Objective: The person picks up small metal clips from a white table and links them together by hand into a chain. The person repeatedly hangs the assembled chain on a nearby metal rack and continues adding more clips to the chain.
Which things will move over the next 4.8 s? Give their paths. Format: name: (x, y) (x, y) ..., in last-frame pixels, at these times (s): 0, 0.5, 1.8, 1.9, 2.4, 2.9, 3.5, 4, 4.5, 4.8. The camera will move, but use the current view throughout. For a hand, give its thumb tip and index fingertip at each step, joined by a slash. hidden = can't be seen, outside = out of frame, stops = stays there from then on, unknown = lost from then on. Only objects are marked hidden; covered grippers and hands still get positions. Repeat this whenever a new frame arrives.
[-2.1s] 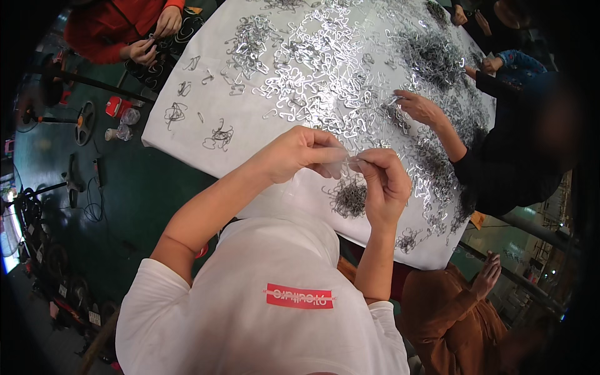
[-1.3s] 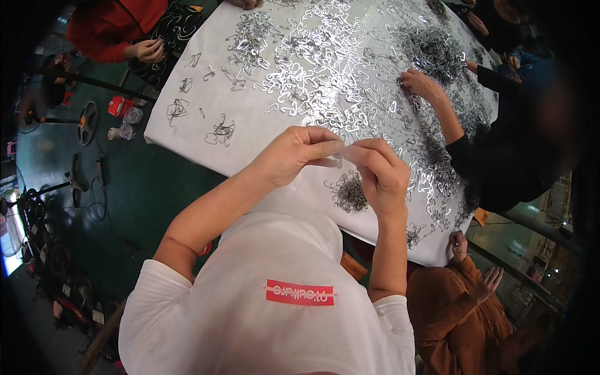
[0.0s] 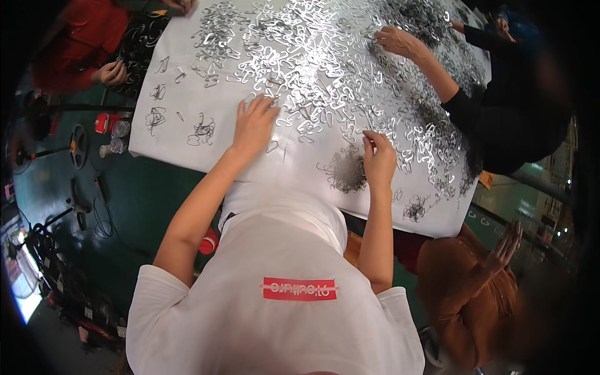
silver metal clip: hidden (304, 138) (302, 132) (310, 135) (320, 146) (303, 123) hidden hidden hidden hidden
silver metal clip: hidden hidden hidden hidden hidden hidden (324, 133) (325, 135) (331, 119) (337, 121)
bunch of dark wire hooks: hidden (365, 176) (329, 149) (324, 147) (329, 144) (339, 142) (330, 137) (324, 137) (327, 132) (338, 125)
left hand: (272, 118)/(278, 108) (284, 135)/(293, 130) (300, 130)/(301, 126) (305, 138)/(306, 134) (317, 150)/(318, 144) (301, 126)/(300, 120) (319, 131)/(319, 127) (323, 131)/(323, 116) (330, 120)/(329, 108) (335, 125)/(341, 116)
right hand: (364, 140)/(364, 134) (363, 181)/(366, 172) (330, 146)/(327, 143) (327, 144)/(324, 142) (334, 140)/(330, 138) (344, 139)/(342, 137) (329, 139)/(327, 138) (323, 137)/(323, 136) (329, 136)/(332, 132) (341, 129)/(342, 123)

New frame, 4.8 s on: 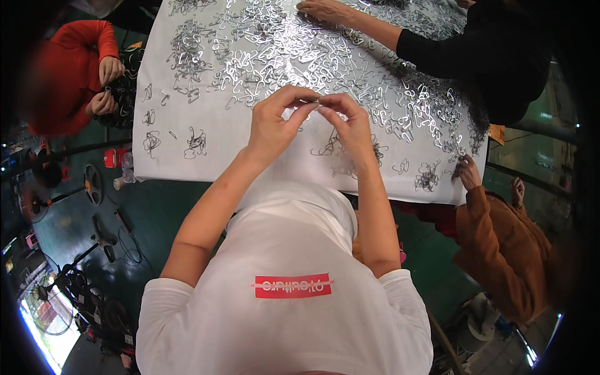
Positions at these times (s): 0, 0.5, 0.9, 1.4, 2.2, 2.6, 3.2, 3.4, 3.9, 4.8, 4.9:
silver metal clip: (315, 102) (302, 110) (299, 116) (312, 123) (296, 127) hidden hidden hidden hidden hidden hidden
silver metal clip: hidden hidden hidden hidden hidden (302, 108) (331, 109) (331, 108) (323, 109) (336, 128) (337, 128)
bunch of dark wire hooks: (320, 107) (336, 120) (331, 117) (325, 118) (344, 114) (336, 115) (332, 118) (341, 114) (334, 139) (349, 124) (349, 123)
left hand: (310, 106)/(313, 95) (295, 114)/(299, 105) (294, 122)/(294, 104) (306, 128)/(308, 107) (296, 131)/(295, 125) (299, 115)/(299, 110) (325, 113)/(324, 107) (324, 114)/(325, 108) (314, 113)/(316, 108) (327, 133)/(326, 128) (328, 133)/(328, 128)
right hand: (323, 110)/(324, 104) (339, 122)/(340, 121) (331, 123)/(334, 121) (322, 121)/(331, 114) (343, 115)/(358, 115) (336, 119)/(350, 117) (330, 120)/(339, 118) (342, 119)/(347, 116) (339, 138)/(340, 134) (345, 129)/(360, 115) (347, 128)/(363, 117)

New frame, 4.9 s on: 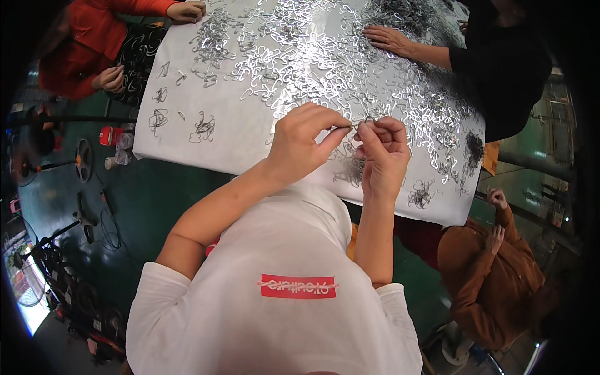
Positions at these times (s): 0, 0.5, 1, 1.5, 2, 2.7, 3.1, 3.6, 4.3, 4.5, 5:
silver metal clip: (352, 126) (260, 84) hidden hidden hidden hidden hidden hidden hidden hidden hidden
silver metal clip: hidden hidden (276, 84) (339, 106) (345, 111) (343, 103) (332, 97) (343, 104) hidden hidden hidden
silver metal clip: hidden hidden hidden hidden hidden hidden hidden hidden (275, 129) (277, 110) (347, 80)
bunch of dark wire hooks: (364, 124) (377, 125) (352, 116) (341, 115) (342, 118) (332, 149) (334, 138) (358, 99) (372, 98) (374, 99) (357, 99)
left hand: (344, 129)/(344, 124) (263, 89)/(260, 85) (277, 88)/(274, 85) (335, 109)/(327, 46) (341, 107)/(343, 60) (333, 106)/(343, 98) (325, 101)/(336, 85) (334, 108)/(344, 78) (274, 136)/(278, 127) (276, 114)/(280, 108) (341, 90)/(317, 1)
right hand: (362, 127)/(377, 120) (373, 129)/(392, 126) (348, 121)/(367, 117) (340, 116)/(356, 112) (339, 116)/(355, 114) (336, 148)/(336, 147) (334, 142)/(337, 137) (356, 102)/(371, 90) (366, 105)/(392, 98) (368, 105)/(393, 100) (355, 103)/(376, 101)

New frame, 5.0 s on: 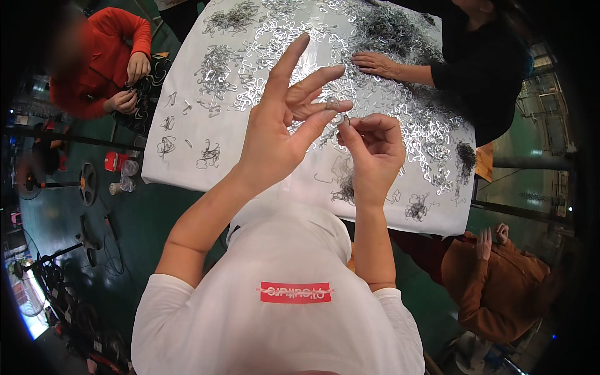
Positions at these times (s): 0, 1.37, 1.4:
silver metal clip: (332, 106) (225, 266) (226, 264)
bunch of dark wire hooks: (344, 122) (332, 182) (331, 178)
left hand: (328, 114)/(304, 41) (223, 262)/(230, 253) (222, 261)/(229, 256)
right hand: (343, 126)/(360, 122) (333, 183)/(338, 181) (332, 182)/(337, 180)

